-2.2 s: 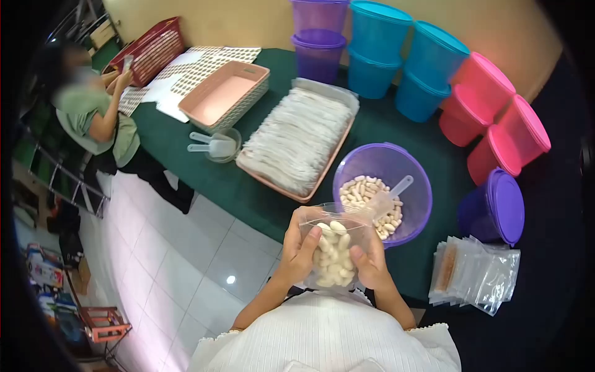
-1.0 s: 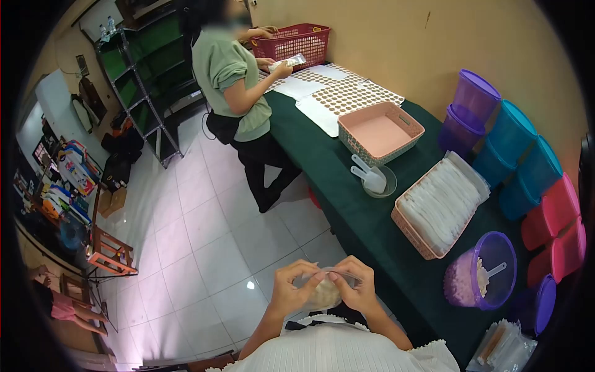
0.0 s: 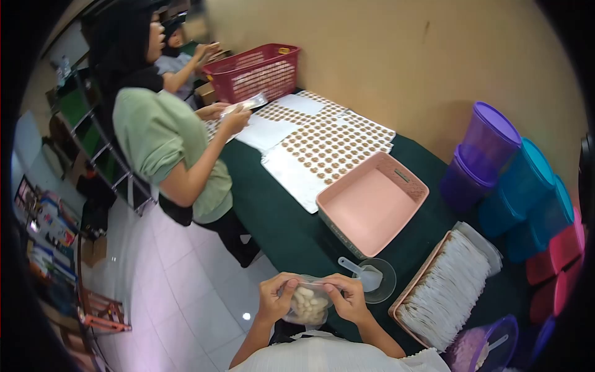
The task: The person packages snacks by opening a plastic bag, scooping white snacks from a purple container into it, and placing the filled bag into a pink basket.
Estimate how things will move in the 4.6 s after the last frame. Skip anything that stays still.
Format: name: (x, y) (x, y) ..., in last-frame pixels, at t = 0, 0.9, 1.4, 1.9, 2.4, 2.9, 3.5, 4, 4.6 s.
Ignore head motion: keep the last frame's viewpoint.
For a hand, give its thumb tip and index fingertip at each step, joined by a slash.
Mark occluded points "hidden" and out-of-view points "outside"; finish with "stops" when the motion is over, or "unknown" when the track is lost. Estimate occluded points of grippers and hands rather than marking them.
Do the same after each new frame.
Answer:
clear zip bag of white snacks: (308, 301) (319, 231) (339, 162) (376, 222) (377, 211) (377, 211) hidden hidden hidden
clear plastic zip bag: hidden hidden hidden hidden hidden (440, 333) outside outside (491, 361)
left hand: (295, 281)/(300, 280) (324, 218)/(332, 221) (337, 172)/(344, 177) (376, 236)/(371, 225) (412, 256)/(425, 239) (442, 337)/(452, 327) outside outside outside
right hand: (326, 287)/(322, 283) (339, 240)/(337, 235) (348, 239)/(360, 234) (332, 269)/(341, 266) (321, 289)/(327, 288) outside outside outside outside

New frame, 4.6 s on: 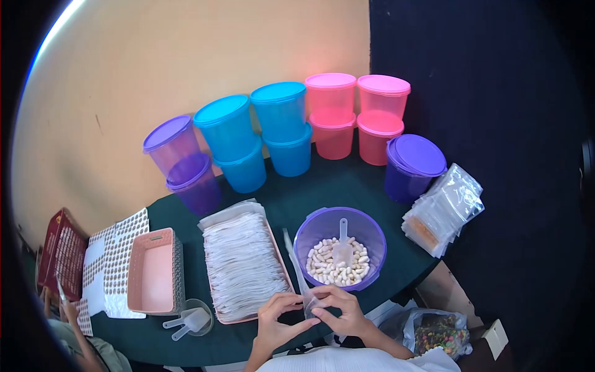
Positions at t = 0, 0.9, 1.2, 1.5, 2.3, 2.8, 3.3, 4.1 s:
clear plastic zip bag: (301, 279) (333, 289) (359, 284) (365, 279) (348, 271) (337, 265) (327, 264) (347, 277)
left hand: (313, 318)/(305, 298) (370, 298)/(363, 297) (390, 291)/(385, 291) (400, 286)/(394, 284) (379, 287)/(377, 284) (374, 289)/(369, 287) (358, 284)/(354, 284) (311, 277)/(295, 261)
right hand: (315, 311)/(314, 307) (369, 299)/(354, 291) (392, 290)/(378, 286) (403, 286)/(388, 279) (390, 278)/(375, 270) (373, 297)/(351, 272) (358, 280)/(341, 262) (369, 293)/(351, 288)

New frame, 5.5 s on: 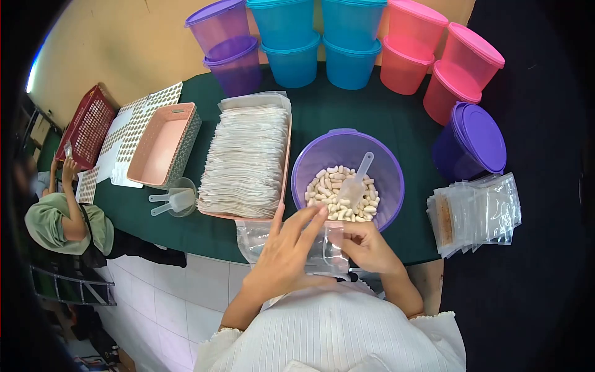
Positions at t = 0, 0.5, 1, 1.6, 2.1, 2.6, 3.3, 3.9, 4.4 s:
clear plastic zip bag: (297, 246) (302, 251) (312, 252) (310, 247) (211, 248) (350, 180) (348, 182) (322, 174) (336, 173)
translucent plastic scoop: (354, 186) (351, 186) (338, 163) (341, 194) (354, 169) (392, 152) (382, 152) (375, 160) (357, 191)
left hand: (329, 275)/(325, 213) (311, 272)/(301, 225) (320, 278)/(315, 222) (320, 273)/(313, 222) (160, 297)/(176, 179) (364, 192)/(333, 147) (364, 198)/(337, 156) (337, 175)/(302, 144) (348, 187)/(322, 147)
right hand: (334, 240)/(319, 222) (361, 191)/(360, 182) (346, 164)/(348, 161) (351, 198)/(349, 193) (378, 161)/(380, 166) (415, 149)/(418, 157) (401, 137)/(412, 138) (391, 155)/(395, 150) (366, 191)/(365, 187)

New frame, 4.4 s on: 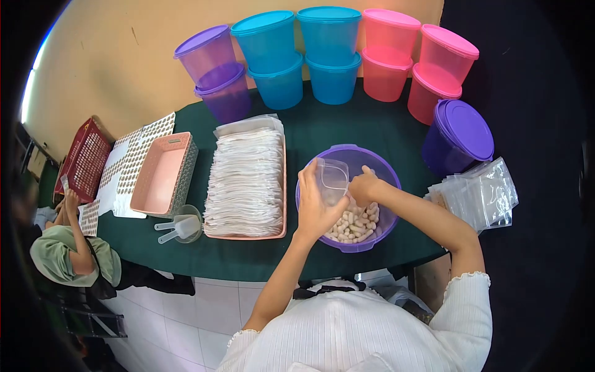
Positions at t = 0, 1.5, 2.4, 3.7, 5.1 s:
clear plastic zip bag: (332, 183) (339, 189) (315, 190) (284, 298) (157, 283)
translucent plastic scoop: (354, 199) (365, 157) (356, 196) (352, 202) (352, 202)
left hand: (345, 194)/(317, 161) (356, 200)/(326, 164) (277, 163)/(297, 144) (245, 297)/(252, 289) (129, 274)/(131, 279)
right hand: (363, 198)/(362, 194) (388, 137)/(396, 138) (355, 187)/(354, 183) (264, 290)/(259, 287) (128, 270)/(126, 269)

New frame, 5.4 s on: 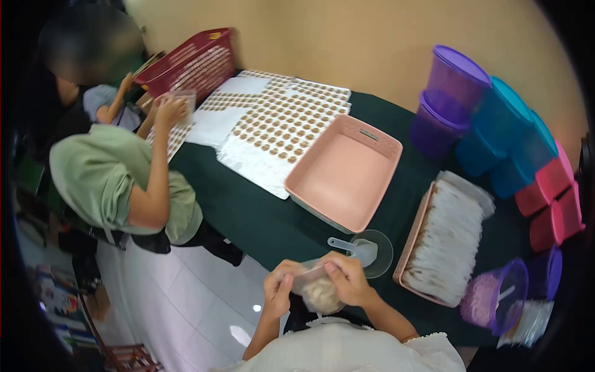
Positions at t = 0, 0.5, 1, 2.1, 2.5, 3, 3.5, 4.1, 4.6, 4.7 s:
clear plastic zip bag: (318, 288) (297, 160) (346, 191) stops
clear plastic zip bag: hidden hidden hidden (443, 281) (453, 315) (486, 344) (510, 296) (524, 308) (520, 319) (521, 317)
left hand: (294, 274)/(300, 275) (277, 119)/(282, 132) (357, 182)/(360, 165) (439, 277)/(431, 274) (460, 301)/(454, 304) (482, 338)/(481, 334) (497, 281)/(496, 277) (507, 335)/(512, 332) (513, 316)/(515, 303) (512, 316)/(516, 305)
right hand: (324, 268)/(316, 269) (393, 277)/(391, 272) (380, 349)/(380, 345) outside outside (488, 357)/(488, 354) (505, 325)/(506, 323) (519, 323)/(522, 320) (519, 331)/(521, 326) (520, 331)/(521, 325)

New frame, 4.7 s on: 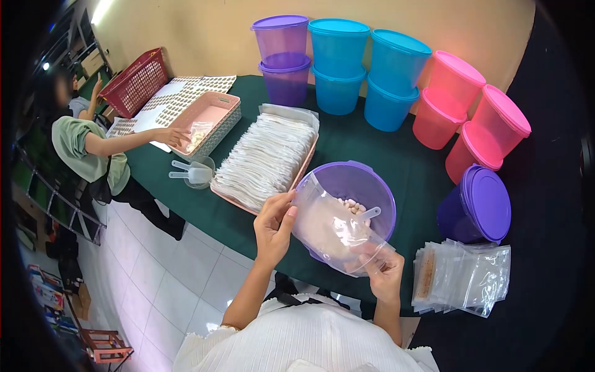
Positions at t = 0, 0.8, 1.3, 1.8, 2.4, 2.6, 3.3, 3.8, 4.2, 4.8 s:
clear plastic zip bag: (337, 225) (330, 224) (309, 225) (278, 239) (287, 244) (287, 243) (240, 209) (341, 200) (343, 203) (321, 183)
translucent plastic scoop: (358, 219) (358, 219) (358, 219) (341, 223) (348, 208) (345, 214) (352, 212) (391, 187) (375, 194) (372, 197)
left hand: (295, 210)/(292, 191) (288, 193)/(285, 204) (292, 224)/(274, 171) (285, 271)/(291, 211) (293, 277)/(295, 218) (293, 275)/(295, 217) (223, 233)/(248, 171) (350, 222)/(337, 175) (350, 229)/(337, 179) (340, 201)/(315, 159)
right hand: (362, 258)/(359, 245) (362, 248)/(364, 236) (347, 242)/(345, 230) (335, 222)/(336, 204) (350, 200)/(351, 197) (350, 212)/(351, 210) (354, 203)/(354, 203) (402, 178)/(402, 181) (388, 179)/(397, 181) (376, 192)/(380, 185)

